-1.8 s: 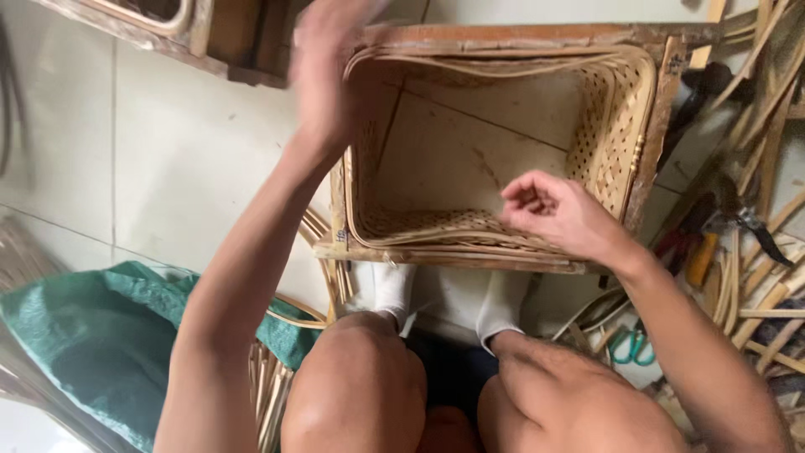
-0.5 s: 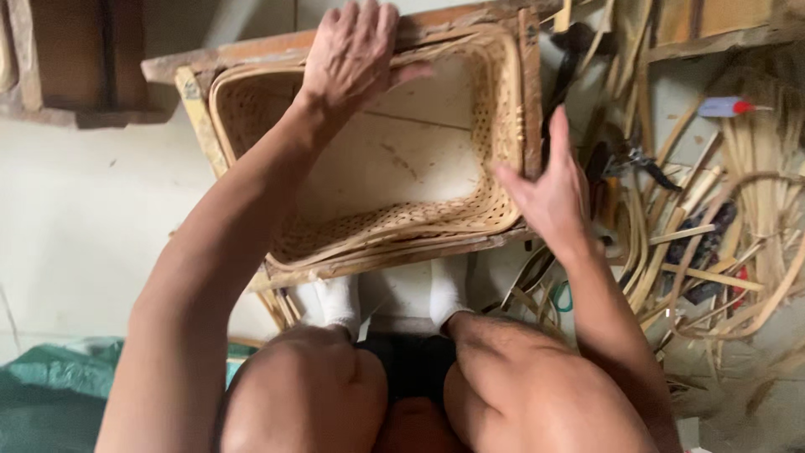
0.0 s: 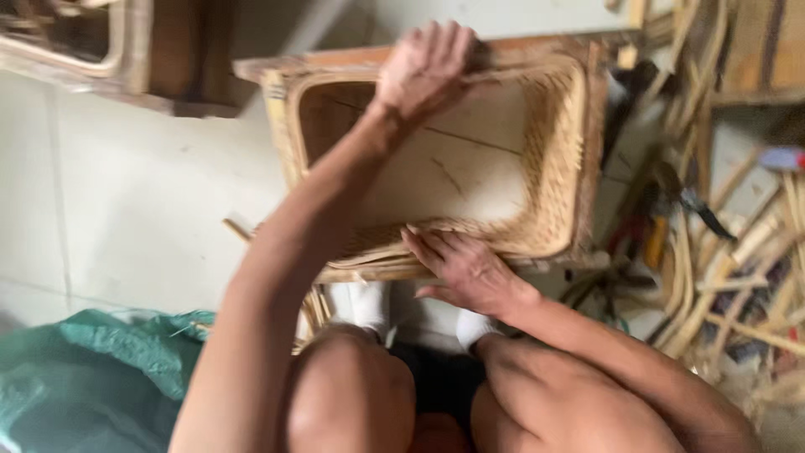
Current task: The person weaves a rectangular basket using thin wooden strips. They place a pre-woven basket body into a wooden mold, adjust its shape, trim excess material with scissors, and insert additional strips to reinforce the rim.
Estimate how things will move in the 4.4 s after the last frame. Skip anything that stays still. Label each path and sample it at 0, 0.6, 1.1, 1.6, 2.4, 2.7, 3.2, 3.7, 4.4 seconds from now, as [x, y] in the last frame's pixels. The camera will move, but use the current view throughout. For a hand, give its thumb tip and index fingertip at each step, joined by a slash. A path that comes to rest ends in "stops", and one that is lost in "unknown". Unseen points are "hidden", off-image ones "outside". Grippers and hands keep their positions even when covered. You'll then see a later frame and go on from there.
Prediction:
long curved bamboo strip: [258, 249] [258, 249] [258, 249] [273, 266] [397, 156] [504, 62] [501, 74] [416, 50] [419, 73]
left hand: [488, 83]/[459, 23] [286, 201]/[287, 174] [286, 202]/[290, 185] [277, 266]/[270, 268] [322, 143]/[263, 113] [316, 139]/[273, 108] [316, 136]/[275, 102] [307, 137]/[266, 100] [308, 161]/[275, 120]
right hand: [427, 283]/[412, 227] [349, 198]/[363, 213] [273, 167]/[314, 174] [402, 189]/[410, 187] outside [336, 8]/outside [323, 59]/[296, 43] [315, 107]/[294, 99] [306, 128]/[294, 122]

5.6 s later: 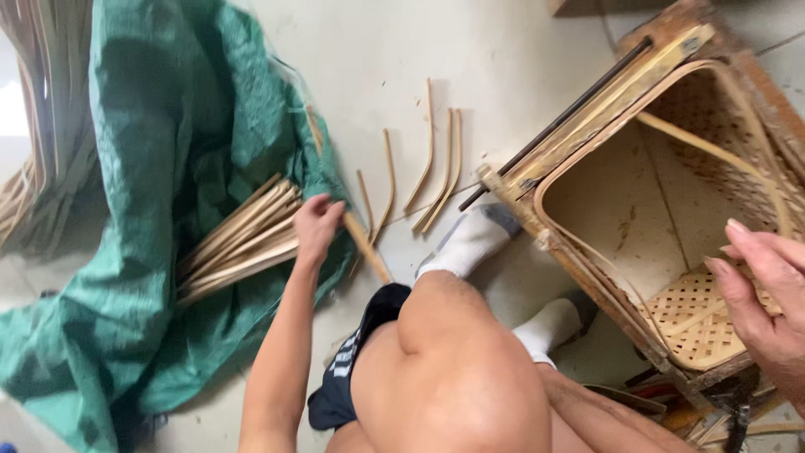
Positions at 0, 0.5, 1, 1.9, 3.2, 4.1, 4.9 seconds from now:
long curved bamboo strip: [346, 220] [438, 111] [555, 170] [751, 266] [693, 250] stops
short curved bamboo strip: [369, 216] [369, 216] [369, 216] [369, 216] [388, 204] outside [776, 385]
left hand: [342, 202]/[335, 194] [433, 156]/[438, 132] [724, 220]/[754, 151] [612, 173]/[632, 125] [393, 185]/[380, 180] [608, 340]/[649, 334] [637, 354]/[683, 350]
right hand: [709, 260]/[726, 226] outside outside [716, 213]/[716, 171] [741, 305]/[764, 279] outside outside

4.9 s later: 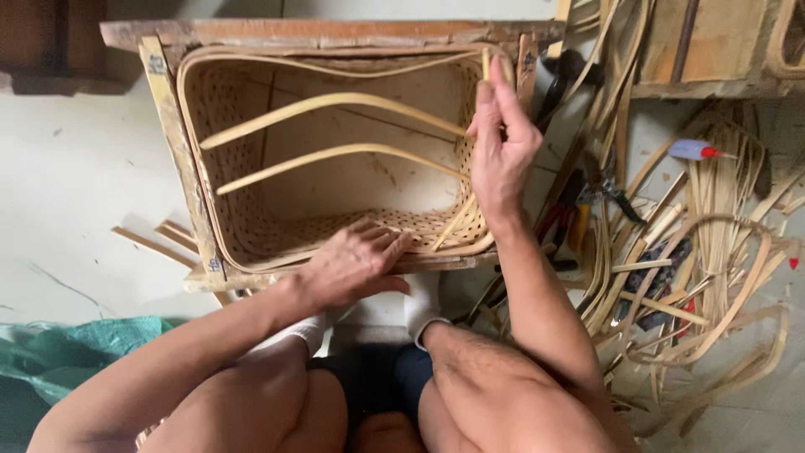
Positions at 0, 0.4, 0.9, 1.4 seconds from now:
short curved bamboo strip: [484, 170] [483, 160] [478, 163] [468, 167]
left hand: [394, 258]/[413, 220] [418, 82]/outside [426, 65]/[398, 24] [424, 61]/[395, 31]
right hand: [485, 88]/[491, 54] [480, 82]/[489, 47] [463, 87]/[465, 60] [447, 84]/[450, 55]

